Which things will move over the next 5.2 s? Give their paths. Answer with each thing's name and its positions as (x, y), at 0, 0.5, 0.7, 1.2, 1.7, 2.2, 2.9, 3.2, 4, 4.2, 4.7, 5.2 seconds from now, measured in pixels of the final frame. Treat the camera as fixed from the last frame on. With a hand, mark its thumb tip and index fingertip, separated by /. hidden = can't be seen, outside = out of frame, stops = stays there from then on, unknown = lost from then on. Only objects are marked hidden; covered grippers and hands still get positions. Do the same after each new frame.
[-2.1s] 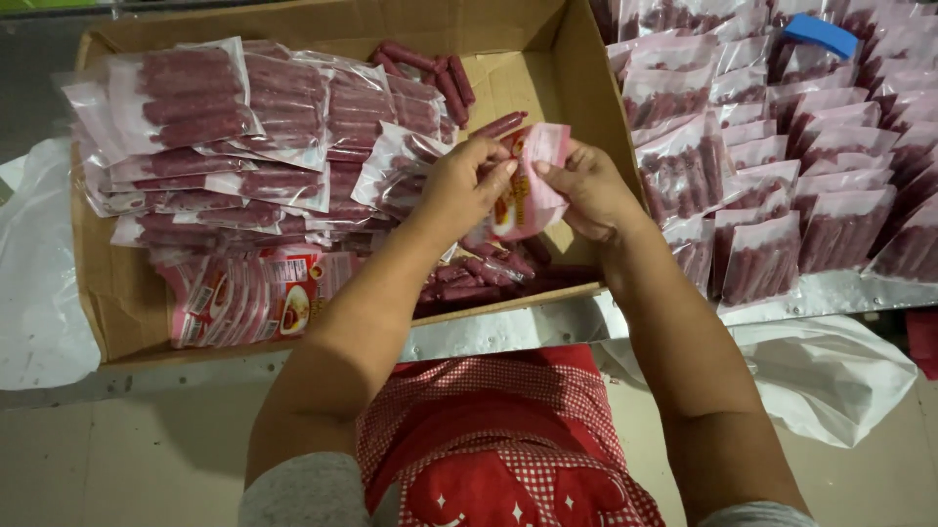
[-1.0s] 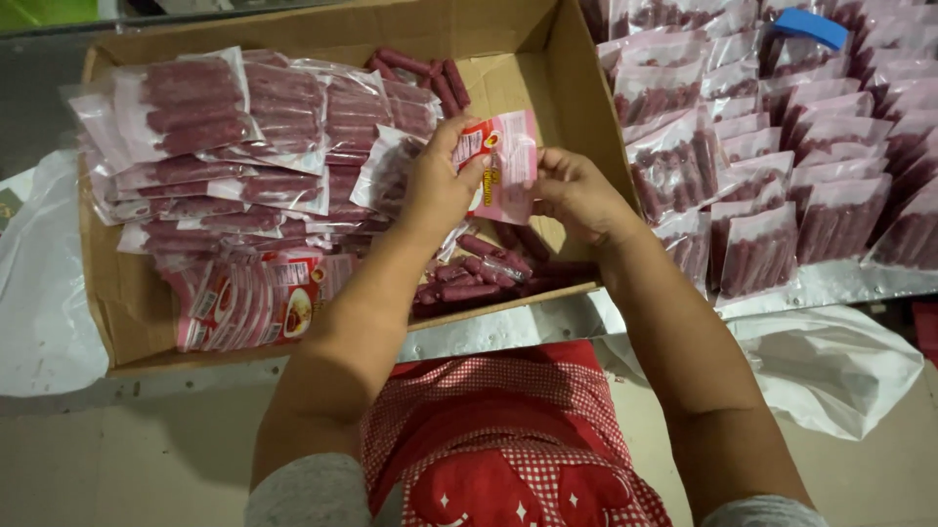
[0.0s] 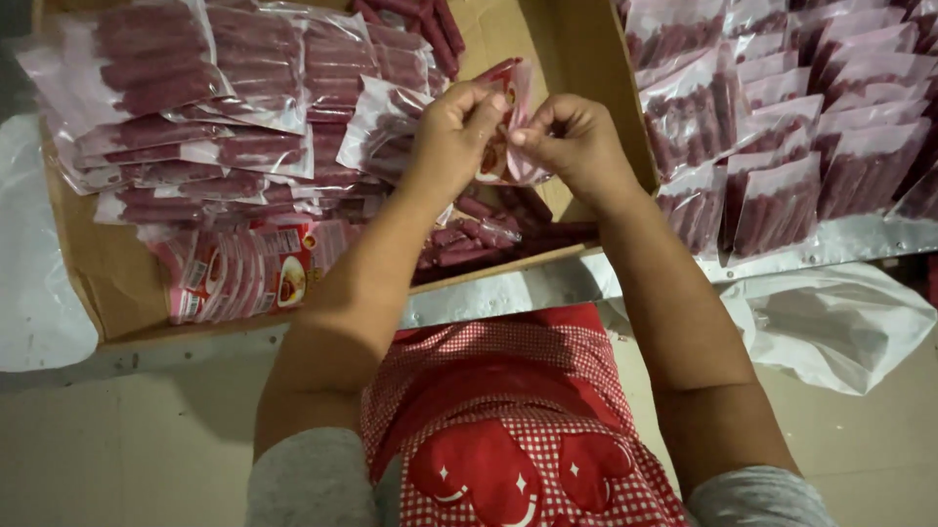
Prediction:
pink printed plastic pouch: (507, 124) (510, 147) (498, 146) (499, 130) (496, 102) (549, 93) (577, 79) (579, 77) (578, 77) (578, 76) (570, 79) (567, 80)
handful of red sausages: (487, 227) (487, 227) (487, 227) (487, 227) (487, 227) (498, 223) (509, 194) (508, 179) (535, 189) (542, 194) (508, 218) (507, 177)
left hand: (501, 100)/(503, 115) (507, 122)/(506, 125) (495, 121)/(494, 111) (487, 125)/(481, 102) (465, 115)/(452, 65) (487, 236)/(492, 229) (487, 182)/(498, 195) (482, 177)/(490, 189) (506, 193)/(506, 202) (547, 201)/(536, 189) (475, 238)/(504, 234) (481, 200)/(499, 193)
right hand: (512, 135)/(532, 146) (508, 137)/(536, 145) (511, 133)/(535, 136) (537, 117)/(533, 113) (548, 115)/(536, 72) (592, 76)/(595, 50) (633, 64)/(644, 31) (629, 65)/(640, 31) (628, 64)/(637, 32) (628, 63)/(635, 30) (621, 64)/(626, 30) (618, 64)/(621, 30)

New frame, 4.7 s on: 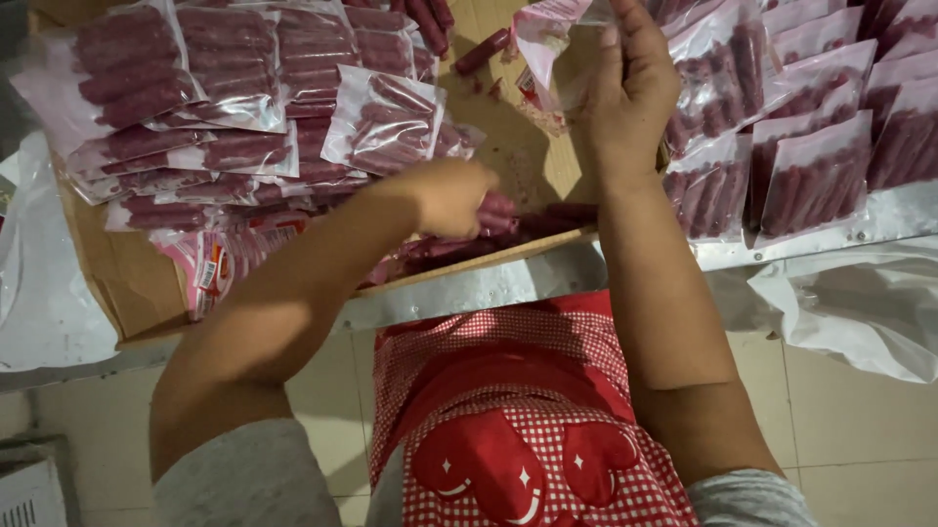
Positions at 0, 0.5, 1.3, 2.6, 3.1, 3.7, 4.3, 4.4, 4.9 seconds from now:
pink printed plastic pouch: (557, 53) (556, 53) (528, 72) (497, 103) (509, 94) (479, 119) (496, 75) (496, 77) (503, 68)
handful of red sausages: (492, 214) (490, 170) (482, 161) (480, 95) (501, 95) (484, 123) (515, 88) stops
left hand: (466, 233)/(499, 226) (469, 192)/(489, 183) (486, 210)/(497, 144) (504, 146)/(503, 122) (507, 98)/(498, 76) (483, 112)/(500, 79) (449, 125)/(468, 32) (457, 132)/(479, 31) (476, 96)/outside
right hand: (614, 30)/outside (612, 31)/outside (560, 54)/(563, 16) (497, 85)/(486, 75) (518, 70)/(500, 65) (559, 49)/(544, 12) (516, 103)/(516, 73) (498, 110)/(503, 68) (515, 93)/(512, 62)

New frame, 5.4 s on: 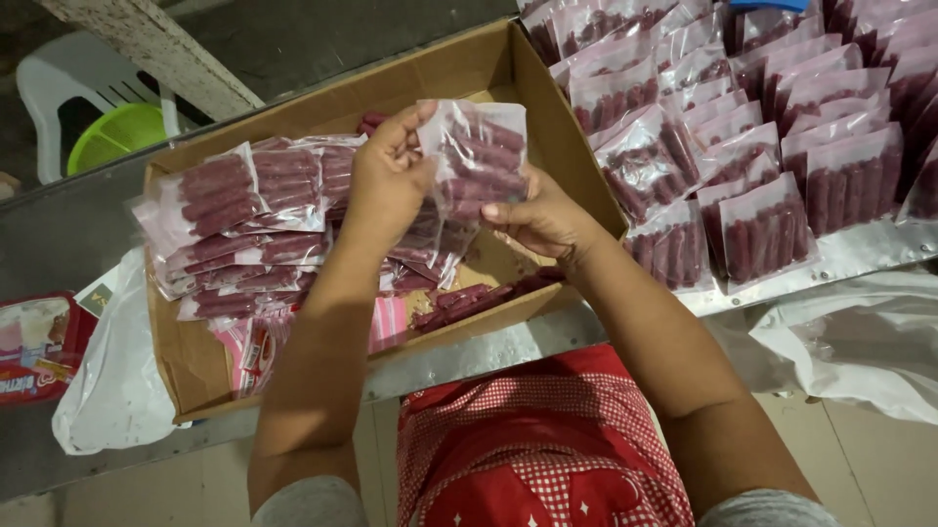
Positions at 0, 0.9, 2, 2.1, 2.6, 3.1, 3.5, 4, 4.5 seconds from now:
pink printed plastic pouch: (475, 158) (487, 166) (488, 171) (485, 174) (481, 182) (482, 175) (385, 164) (384, 206) (385, 198)
handful of red sausages: (482, 167) (495, 171) (499, 176) (495, 178) (494, 191) (491, 181) (390, 166) (391, 206) (392, 200)
left hand: (442, 164)/(430, 101) (451, 186)/(452, 141) (461, 230)/(451, 222) (456, 243)/(447, 240) (457, 258)/(432, 266) (465, 142)/(465, 153) (368, 149)/(380, 161) (361, 202)/(343, 168) (321, 303)/(331, 309)
right hand: (472, 210)/(468, 151) (495, 171)/(481, 137) (506, 168)/(487, 143) (495, 188)/(482, 153) (512, 151)/(480, 152) (530, 149)/(477, 141) (549, 134)/(526, 147) (544, 138)/(526, 148) (514, 156)/(513, 150)

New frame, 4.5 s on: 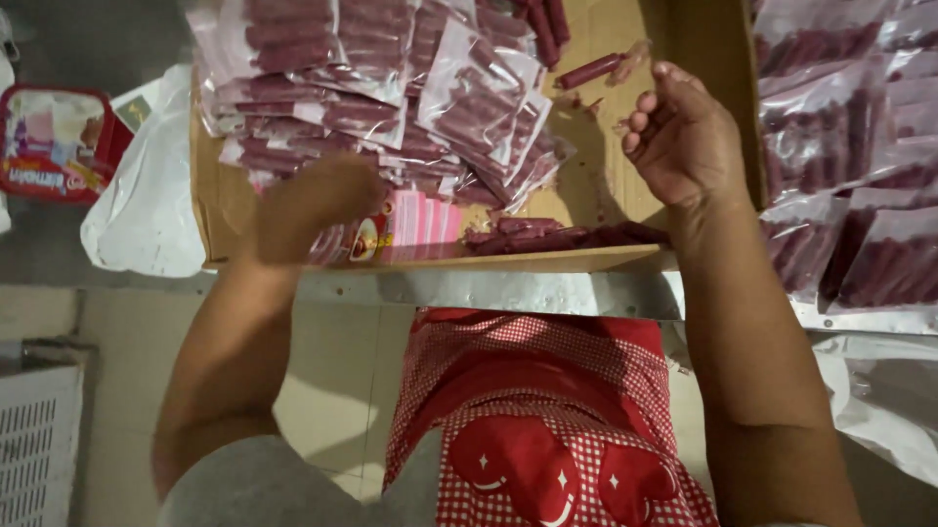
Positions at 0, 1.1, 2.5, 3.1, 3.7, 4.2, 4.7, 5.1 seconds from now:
pink printed plastic pouch: (375, 228) (398, 221) (652, 137) (646, 114) (641, 136) (633, 127) (667, 139) (670, 137)
handful of red sausages: (525, 233) (525, 233) (525, 233) (525, 233) (525, 233) (525, 233) (555, 221) (565, 232)
left hand: (378, 192)/(386, 201) (385, 192)/(393, 189) (581, 112)/(589, 97) (586, 130)/(600, 108) (624, 163)/(622, 137) (594, 119)/(591, 130) (543, 256)/(575, 209) (539, 233)/(585, 220)
right hand: (658, 78)/(660, 70) (552, 159)/(546, 128) (656, 114)/(649, 107) (651, 132)/(656, 95) (612, 145)/(618, 138) (658, 113)/(682, 147) (698, 101)/(701, 84) (695, 109)/(710, 82)

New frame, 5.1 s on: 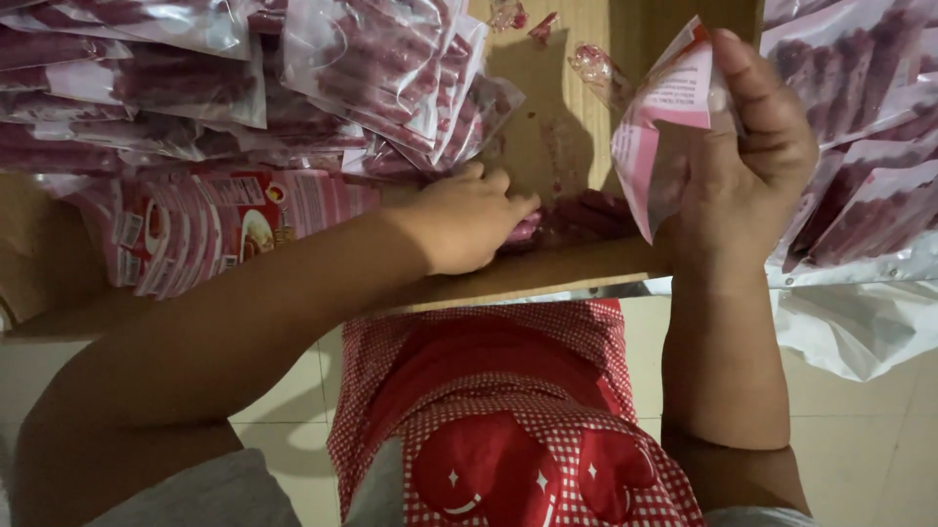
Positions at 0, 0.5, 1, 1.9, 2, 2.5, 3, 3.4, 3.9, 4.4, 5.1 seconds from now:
pink printed plastic pouch: (663, 129) (650, 126) (615, 109) (602, 128) (601, 123) (596, 133) (599, 131) (606, 146) (663, 127) (638, 114) (619, 108)
handful of red sausages: (516, 227) (534, 216) (512, 191) (571, 146) (569, 145) (576, 116) (590, 139) (609, 158) (666, 143) (638, 124) (619, 102)
left hand: (483, 229)/(537, 201) (510, 212)/(529, 211) (489, 210)/(463, 205) (537, 185)/(522, 158) (543, 184)/(532, 162) (575, 156)/(567, 138) (597, 147)/(570, 114) outside (685, 43)/outside (613, 136)/(643, 98) (599, 149)/(609, 133)
right hand: (702, 90)/(725, 42) (694, 63)/(701, 34) (659, 62)/(654, 15) (609, 67)/(599, 34) (599, 67)/(588, 38) (568, 71)/(557, 65) (616, 38)/(597, 75) (647, 58)/(642, 133) (686, 36)/(703, 119) (678, 49)/(647, 79) (663, 52)/(628, 78)

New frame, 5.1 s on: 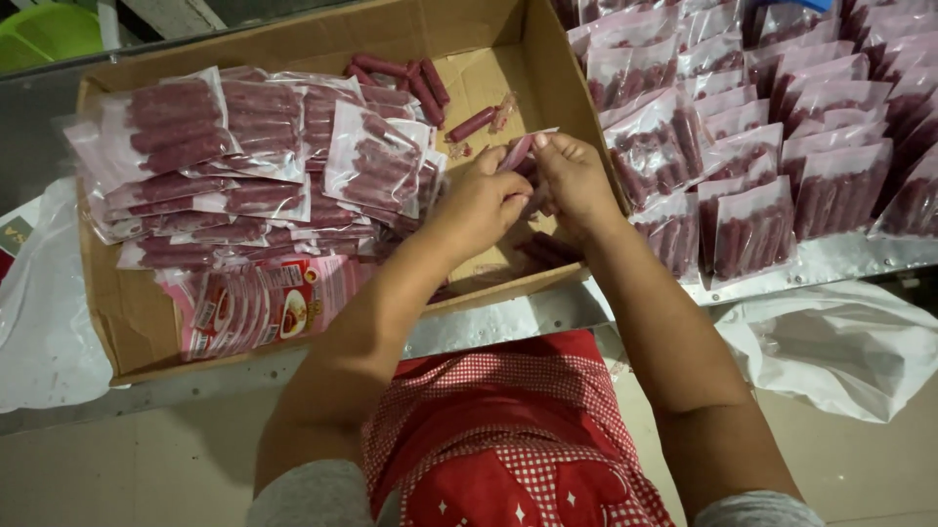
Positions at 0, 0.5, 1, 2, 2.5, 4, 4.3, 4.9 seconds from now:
pink printed plastic pouch: (528, 173) (524, 170) (505, 174) (516, 163) (510, 161) (339, 91) (333, 136) (337, 150)
handful of red sausages: (523, 167) (518, 179) (510, 185) (518, 170) (514, 167) (345, 95) (338, 138) (343, 149)
left hand: (525, 201)/(529, 192) (478, 230)/(474, 200) (506, 197)/(512, 169) (499, 165)/(510, 140) (482, 126)/(481, 109) (311, 60)/(328, 58) (289, 131)/(266, 69) (325, 276)/(325, 276)
right hand: (539, 136)/(525, 154) (534, 130)/(514, 137) (583, 114)/(572, 99) (521, 168)/(519, 144) (524, 164)/(521, 135) (615, 103)/(567, 116) (597, 106)/(569, 117) (579, 105)/(560, 114)

